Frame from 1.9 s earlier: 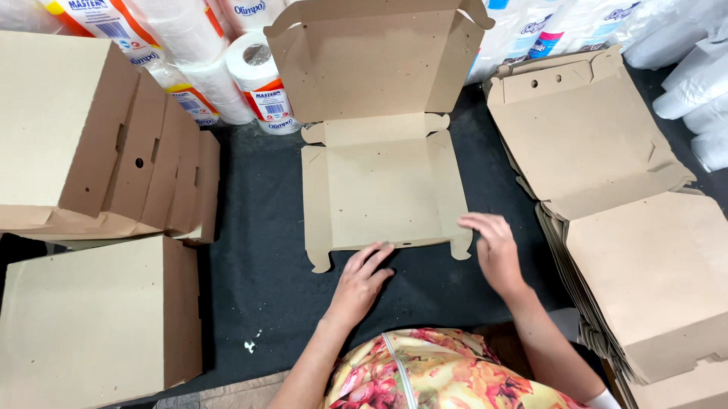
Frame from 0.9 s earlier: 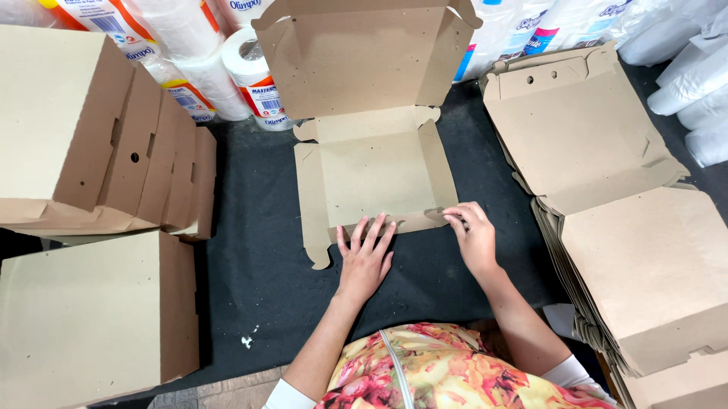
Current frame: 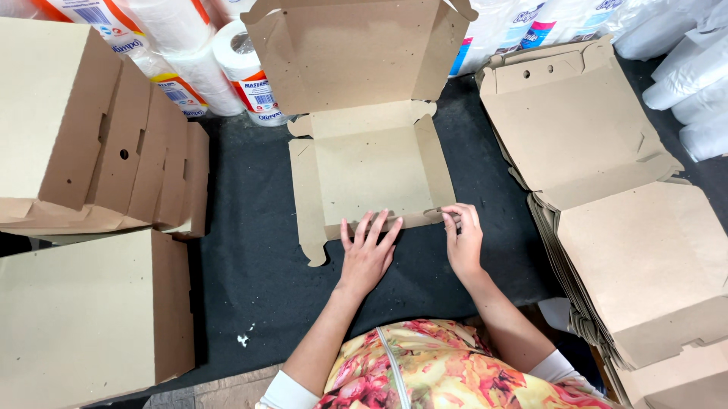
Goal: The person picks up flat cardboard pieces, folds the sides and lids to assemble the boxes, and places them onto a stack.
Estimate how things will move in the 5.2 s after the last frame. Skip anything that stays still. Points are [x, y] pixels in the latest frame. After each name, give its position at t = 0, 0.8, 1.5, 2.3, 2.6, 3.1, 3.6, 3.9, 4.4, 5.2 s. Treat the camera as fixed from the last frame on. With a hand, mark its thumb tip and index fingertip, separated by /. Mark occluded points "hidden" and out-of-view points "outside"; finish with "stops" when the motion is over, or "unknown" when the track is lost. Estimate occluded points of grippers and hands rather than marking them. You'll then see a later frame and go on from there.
brown cardboard box with hinged lid: [363, 125] [363, 123] [363, 123] [361, 123] [361, 122] [361, 122] [363, 123] [365, 123] [389, 159] [434, 157]
left hand: [392, 245]/[401, 220] [401, 236]/[414, 215] [401, 237]/[414, 216] [310, 247]/[312, 245] [323, 236]/[325, 234] [341, 231]/[342, 232] [368, 240]/[366, 227] [391, 246]/[401, 233] [321, 281]/[324, 281] [345, 241]/[352, 235]
right hand: [448, 212]/[445, 209] [454, 212]/[452, 209] [432, 215]/[434, 211] [418, 219]/[424, 218] [417, 219]/[423, 218] [417, 219]/[423, 218] [424, 217]/[428, 207] [447, 201]/[456, 184] [468, 159]/[478, 153] [504, 215]/[493, 222]

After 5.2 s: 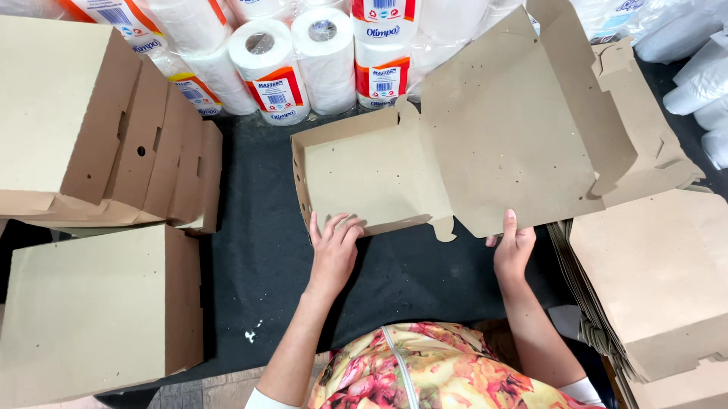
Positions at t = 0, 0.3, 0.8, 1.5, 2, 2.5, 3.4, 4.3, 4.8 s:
brown cardboard box with hinged lid: [444, 159] [444, 159] [440, 159] [431, 160] [431, 156] [373, 179] [351, 179] stops
left hand: [353, 241]/[360, 235] [364, 235]/[360, 223] [366, 234]/[360, 221] [365, 236]/[361, 223] [360, 235]/[362, 225] [307, 260]/[311, 251] [374, 239]/[378, 234] stops
right hand: [515, 219]/[502, 225] [502, 213]/[496, 211] [437, 214]/[438, 216] [407, 214]/[415, 220] [408, 217]/[414, 224] [494, 215]/[489, 216] [501, 207]/[496, 195] [477, 216]/[480, 214] [468, 215]/[471, 214]

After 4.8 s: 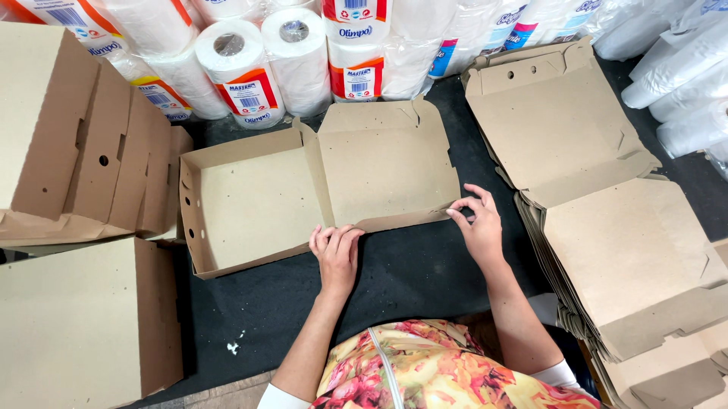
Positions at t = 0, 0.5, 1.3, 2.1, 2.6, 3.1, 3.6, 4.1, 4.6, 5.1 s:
brown cardboard box with hinged lid: [328, 182] [331, 183] [363, 166] [308, 85] [279, 124] [291, 169] [294, 172] [296, 174] [297, 172] [339, 173]
left hand: [356, 235]/[362, 231] [348, 245]/[359, 243] [370, 54]/[376, 65] [86, 136]/[154, 50] [153, 272]/[173, 205] [241, 259]/[212, 248] [311, 233]/[305, 230] [318, 220]/[314, 224] [324, 211]/[325, 214] [350, 247]/[349, 221]
right hand: [449, 212]/[452, 211] [458, 203]/[456, 193] [493, 205]/[506, 162] [441, 217]/[435, 201] [398, 236]/[392, 225] [405, 214]/[405, 216] [405, 212]/[405, 212] [404, 211]/[406, 211] [401, 212]/[402, 213] [438, 210]/[439, 208]

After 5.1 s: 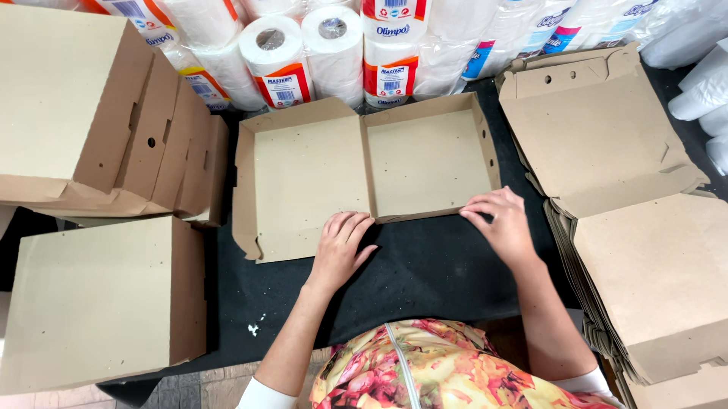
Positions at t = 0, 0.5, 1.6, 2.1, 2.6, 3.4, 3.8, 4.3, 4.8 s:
brown cardboard box with hinged lid: [366, 170] [403, 162] [403, 164] [407, 163] [405, 160] [405, 167] [355, 163] [405, 161] [381, 162]
left hand: [372, 244]/[372, 218] [359, 236]/[368, 227] [268, 243]/[269, 244] [293, 238]/[289, 238] [300, 231]/[299, 236] [288, 224]/[263, 223] [243, 186]/[198, 180] [342, 182]/[349, 122] [329, 225]/[309, 192]
right hand: [462, 214]/[464, 212] [443, 235]/[437, 223] [398, 221]/[385, 219] [395, 226]/[384, 224] [395, 228]/[383, 224] [398, 237]/[386, 232] [489, 196]/[506, 173] [475, 194]/[467, 187] [471, 183]/[458, 174]

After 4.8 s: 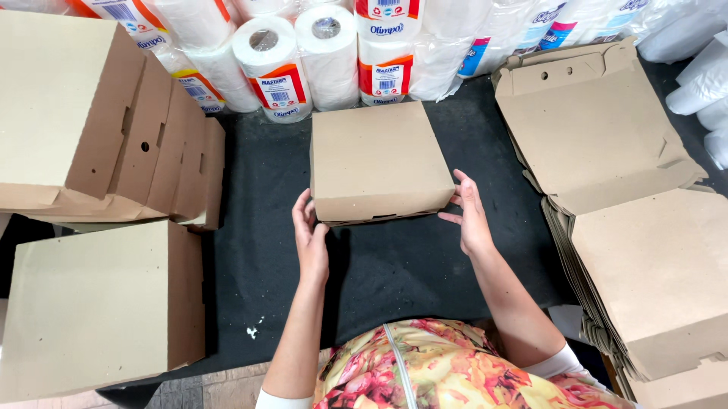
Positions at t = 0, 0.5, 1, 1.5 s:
left hand: [327, 225]/[307, 192] [316, 209]/[311, 205] [316, 215]/[312, 218] [321, 227]/[312, 218]
right hand: [469, 181]/[456, 172] [439, 188]/[447, 180] [432, 197]/[443, 186] [422, 206]/[436, 192]

